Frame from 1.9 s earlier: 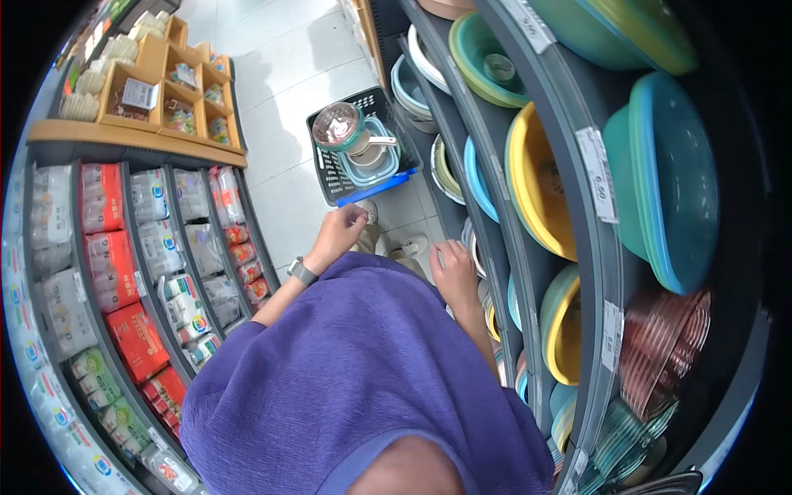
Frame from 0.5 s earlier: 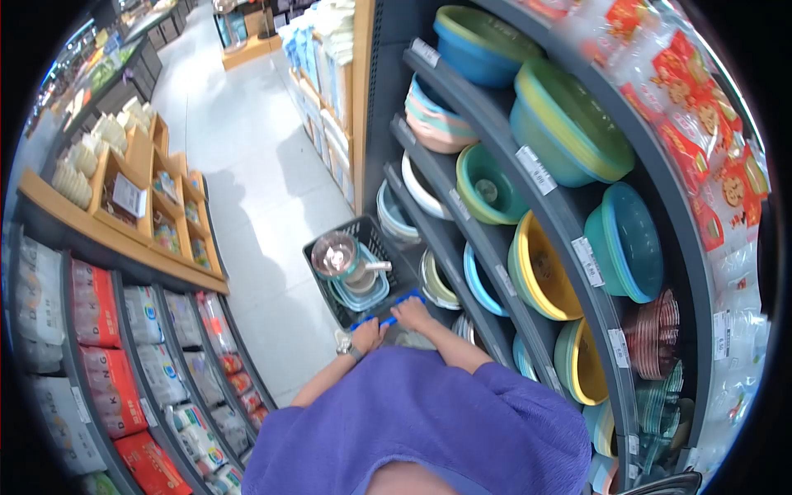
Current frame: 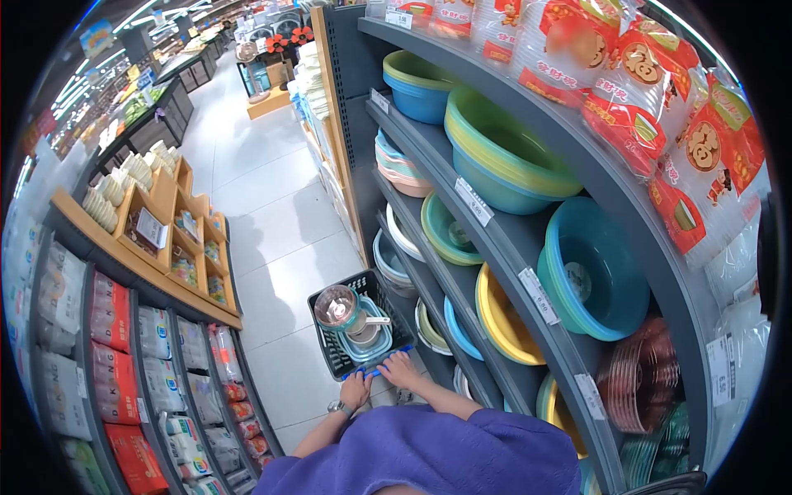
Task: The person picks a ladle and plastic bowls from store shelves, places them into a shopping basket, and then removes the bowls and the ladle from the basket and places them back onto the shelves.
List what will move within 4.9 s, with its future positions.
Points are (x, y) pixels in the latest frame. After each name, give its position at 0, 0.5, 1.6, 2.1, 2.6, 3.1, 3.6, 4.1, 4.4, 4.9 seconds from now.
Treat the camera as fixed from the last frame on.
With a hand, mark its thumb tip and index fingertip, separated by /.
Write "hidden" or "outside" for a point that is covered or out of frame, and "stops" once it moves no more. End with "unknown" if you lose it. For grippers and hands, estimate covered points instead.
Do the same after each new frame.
black wheeled shopping basket with blue handle: (360, 324) (372, 346) (390, 404) (415, 424) (417, 451) (414, 474) (431, 491) outside outside outside
left hand: (372, 377)/(362, 377) (381, 398)/(371, 393) (403, 446)/(389, 440) (418, 467)/(401, 463) (428, 488)/(411, 482) outside outside outside outside outside
right hand: (379, 368)/(387, 364) (394, 389)/(404, 380) (419, 437)/(427, 424) (435, 460)/(440, 445) (445, 477)/(452, 460) (457, 491)/(468, 474) outside/(475, 489) outside outside outside

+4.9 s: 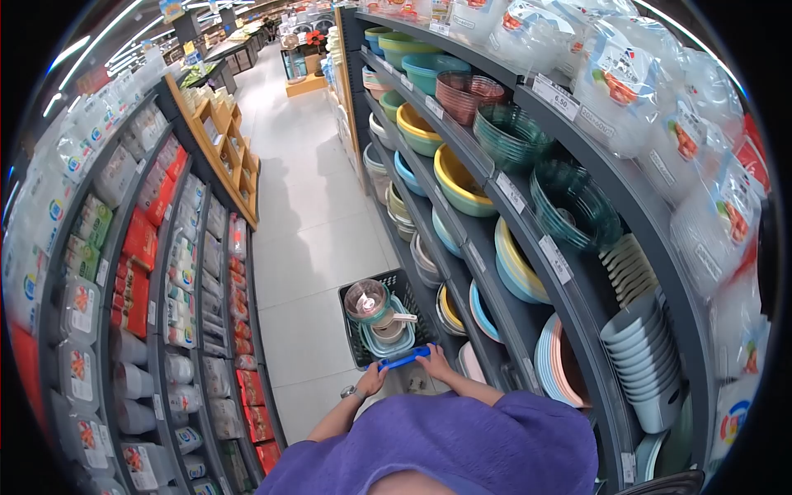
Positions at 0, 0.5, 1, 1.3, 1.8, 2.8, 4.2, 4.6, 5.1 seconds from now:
black wheeled shopping basket with blue handle: (385, 319) (386, 342) (400, 355) (412, 358) (417, 359) (391, 334) (394, 292) (388, 280) (378, 276)
left hand: (387, 368)/(381, 366) (396, 390)/(388, 385) (402, 404)/(392, 399) (403, 405)/(394, 403) (404, 405)/(388, 400) (397, 383)/(387, 379) (380, 349)/(373, 350) (377, 329)/(368, 334) (354, 306)/(354, 315)
right hand: (416, 357)/(428, 341) (425, 379)/(436, 366) (430, 395)/(440, 382) (433, 399)/(442, 386) (436, 397)/(444, 385) (426, 377)/(432, 362) (414, 346)/(418, 341) (404, 325)/(413, 321) (387, 301)/(393, 304)

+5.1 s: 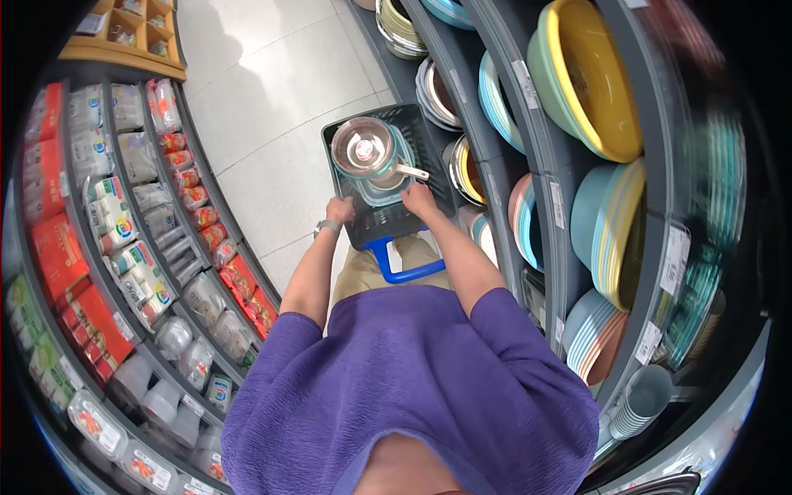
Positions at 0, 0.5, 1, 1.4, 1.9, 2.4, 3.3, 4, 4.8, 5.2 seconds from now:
clear pink plastic bowl: (363, 147) (362, 160) (362, 164) (353, 164) (350, 167) (370, 190) (648, 22) hidden hidden hidden
left hand: (351, 197)/(352, 207) (339, 159)/(331, 155) (335, 153)/(331, 150) (331, 151)/(328, 152) (339, 156)/(334, 153) (342, 170)/(342, 163) unknown
right hand: (401, 193)/(407, 195) (384, 147)/(393, 142) (388, 136)/(390, 130) (381, 136)/(384, 128) (376, 150)/(374, 136) (431, 189)/(439, 179) unknown

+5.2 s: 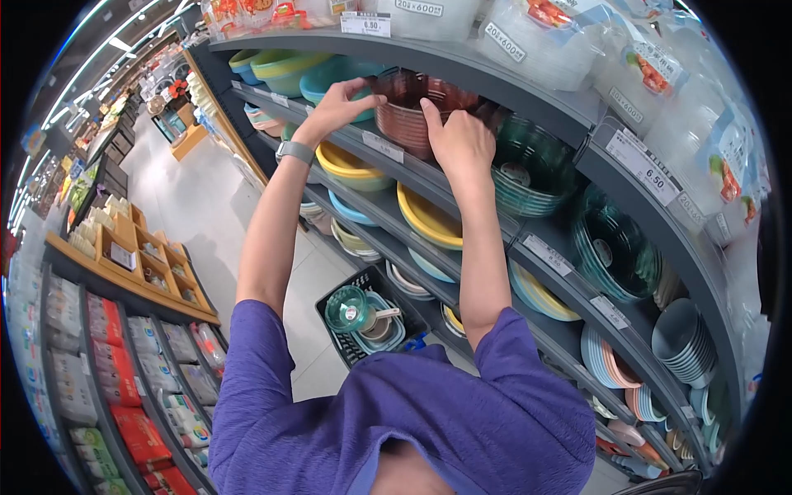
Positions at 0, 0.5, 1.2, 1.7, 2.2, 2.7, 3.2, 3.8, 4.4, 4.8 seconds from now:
black wheeled shopping basket with blue handle: (371, 319) (371, 319) (373, 314) (373, 322) (377, 346) (394, 366) (390, 348) stops
clear green plastic bowl: (348, 309) (348, 309) (348, 309) (348, 309) (348, 309) (348, 309) (373, 350) (373, 349) (365, 353) (379, 369)
left hand: (374, 97)/(371, 86) (331, 324)/(333, 327) (385, 368)/(383, 375) (393, 375)/(388, 372) (406, 391)/(403, 391) (428, 412)/(429, 410) (371, 380)/(368, 380) (362, 366)/(355, 361) (354, 374)/(347, 372) (370, 399)/(361, 393)
right hand: (426, 107)/(447, 135) (395, 319)/(399, 319) (400, 358)/(409, 358) (404, 356)/(412, 357) (423, 375)/(428, 373) (442, 397)/(449, 393) (402, 358)/(401, 356) (388, 344)/(384, 336) (385, 354)/(385, 340) (407, 374)/(410, 362)

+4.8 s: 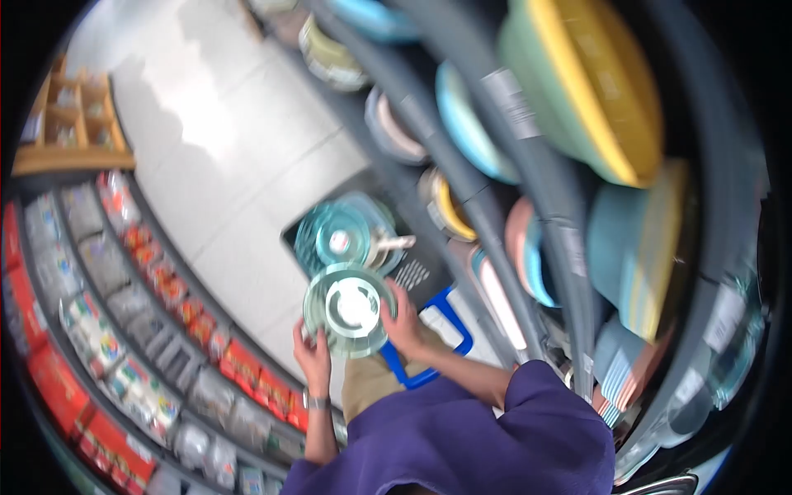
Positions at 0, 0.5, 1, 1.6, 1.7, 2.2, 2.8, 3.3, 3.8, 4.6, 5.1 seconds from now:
black wheeled shopping basket with blue handle: (369, 251) (369, 251) (369, 251) (369, 251) (369, 251) (369, 251) (369, 251) (369, 251) (343, 219) (339, 226) (339, 226)
clear green plastic bowl: (349, 308) (388, 312) (739, 380) hidden hidden hidden hidden hidden hidden hidden hidden
clear teal plastic bowl: (334, 238) (334, 238) (334, 238) (334, 238) (334, 238) (334, 238) (334, 238) (334, 238) (334, 238) (308, 191) (329, 245)
left hand: (320, 329)/(304, 316) (316, 387)/(285, 354) unknown
right hand: (384, 303)/(392, 283) (499, 405)/(539, 365) unknown

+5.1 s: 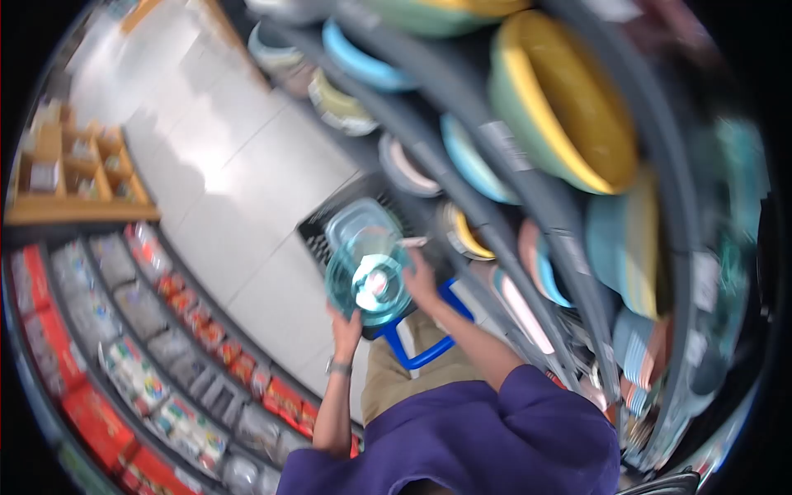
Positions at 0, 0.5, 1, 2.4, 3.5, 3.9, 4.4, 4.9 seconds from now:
clear teal plastic bowl: (371, 278) (476, 341) (717, 432) (741, 319) (728, 293) (725, 282) (728, 274) (728, 274)
left hand: (356, 311)/(330, 298) (402, 355)/(382, 319) unknown
right hand: (404, 270)/(409, 249) (529, 368)/(546, 334) unknown

